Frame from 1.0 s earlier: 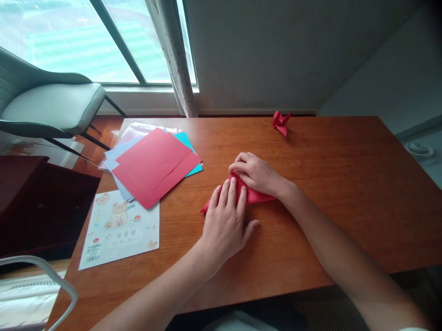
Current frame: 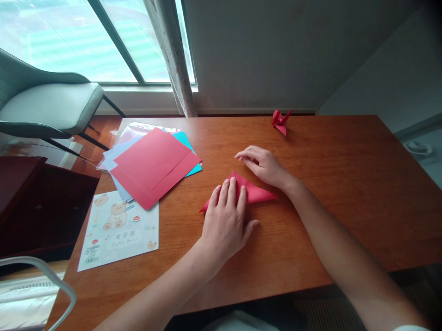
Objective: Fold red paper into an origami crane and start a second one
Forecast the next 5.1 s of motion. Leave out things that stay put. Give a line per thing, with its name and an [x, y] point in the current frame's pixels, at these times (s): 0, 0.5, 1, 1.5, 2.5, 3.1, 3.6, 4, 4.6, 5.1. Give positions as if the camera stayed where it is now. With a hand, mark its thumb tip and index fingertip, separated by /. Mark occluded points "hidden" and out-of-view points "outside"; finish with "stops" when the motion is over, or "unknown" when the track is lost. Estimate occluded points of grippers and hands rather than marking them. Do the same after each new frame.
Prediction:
right hand: [244, 159]/[236, 162] [264, 172]/[255, 171] [269, 190]/[257, 183] [268, 190]/[258, 183] [259, 190]/[256, 181] [260, 186]/[266, 192] [259, 188]/[264, 192] [260, 187]/[256, 189] stops

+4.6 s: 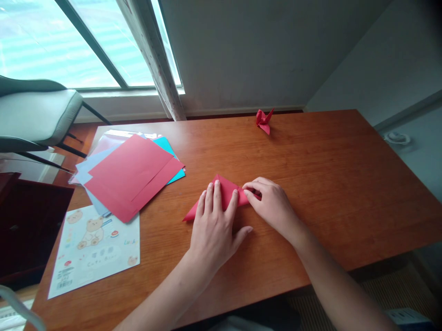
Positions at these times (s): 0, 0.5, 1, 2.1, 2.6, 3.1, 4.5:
left hand: [250, 226]/[236, 191] [249, 226]/[236, 190] [250, 226]/[236, 191] [251, 228]/[236, 191] [244, 219]/[236, 191] [237, 218]/[233, 193] [222, 208]/[225, 195]
right hand: [247, 190]/[242, 192] [247, 188]/[242, 192] [247, 187]/[243, 191] [247, 188]/[244, 192] [247, 188]/[242, 191] [243, 203]/[230, 190] [257, 222]/[240, 206]

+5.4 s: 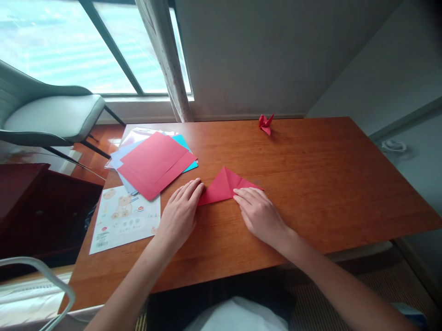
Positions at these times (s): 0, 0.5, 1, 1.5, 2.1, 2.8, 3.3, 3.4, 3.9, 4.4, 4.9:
creased red origami paper: [225, 187] [235, 183] [237, 187] [230, 176] [229, 177] [226, 175] [225, 174] [226, 172] [225, 162] [235, 191] [227, 189]
left hand: [189, 205]/[205, 185] [217, 194]/[223, 180] [225, 193]/[221, 179] [216, 167]/[216, 169] [216, 171]/[221, 171] [216, 171]/[219, 171] [213, 168]/[215, 171] [212, 167]/[214, 169] [223, 178]/[225, 162] [222, 177]/[222, 179] [214, 170]/[214, 174]

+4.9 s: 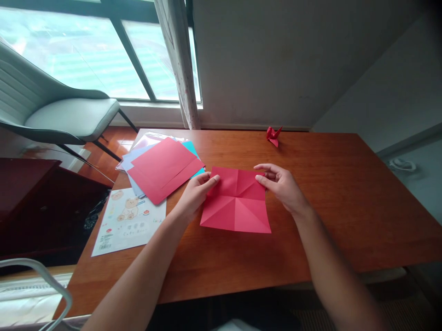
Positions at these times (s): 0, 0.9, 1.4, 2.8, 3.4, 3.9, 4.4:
creased red origami paper: [235, 199] [237, 189] [238, 189] [236, 194] [238, 195] [234, 195] [238, 193]
left hand: [224, 178]/[223, 182] [228, 186]/[233, 179] [229, 187]/[233, 179] [225, 196]/[230, 186] [213, 206]/[213, 195] [211, 200]/[214, 194] [233, 197]/[235, 185]
right hand: [255, 178]/[255, 170] [252, 182]/[245, 180] [253, 182]/[245, 181] [253, 180]/[251, 178] [263, 185]/[260, 179] [243, 203]/[233, 193] [263, 180]/[260, 171]

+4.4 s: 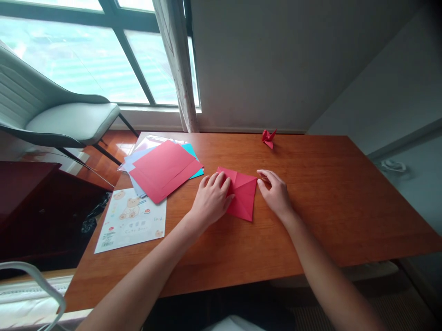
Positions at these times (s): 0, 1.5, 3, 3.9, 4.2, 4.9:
creased red origami paper: [234, 192] [239, 183] [236, 182] stops
left hand: [230, 196]/[232, 185] [224, 183]/[222, 187] [218, 177]/[218, 179] [224, 182]/[219, 184] [221, 181]/[216, 175] [223, 183]/[216, 167]
right hand: [259, 180]/[255, 172] [261, 175]/[262, 176] [259, 179]/[258, 181] [259, 177]/[263, 186] [259, 177]/[260, 183] [256, 180]/[255, 171]

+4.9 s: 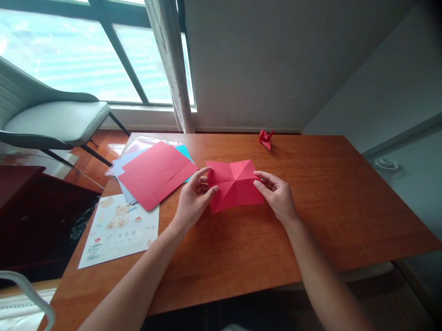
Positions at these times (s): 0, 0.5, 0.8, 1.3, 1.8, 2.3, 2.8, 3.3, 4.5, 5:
creased red origami paper: [235, 184] [235, 186] [234, 183] [234, 183] [235, 184] [231, 191] [228, 193] [229, 200] [236, 194] [237, 198]
left hand: [220, 188]/[212, 170] [220, 187]/[217, 178] [218, 185]/[206, 166] [218, 185]/[212, 184] [218, 186]/[212, 186] [224, 187]/[226, 190] [227, 205]/[232, 194] [232, 197]/[232, 196] [219, 194]/[217, 175] [228, 205]/[233, 196]
right hand: [254, 183]/[254, 174] [255, 182]/[254, 179] [255, 181]/[260, 166] [254, 182]/[258, 180] [255, 182]/[258, 182] [252, 186]/[251, 190] [237, 198]/[233, 192] [240, 193]/[239, 193] [248, 186]/[249, 178] [250, 187]/[250, 176]

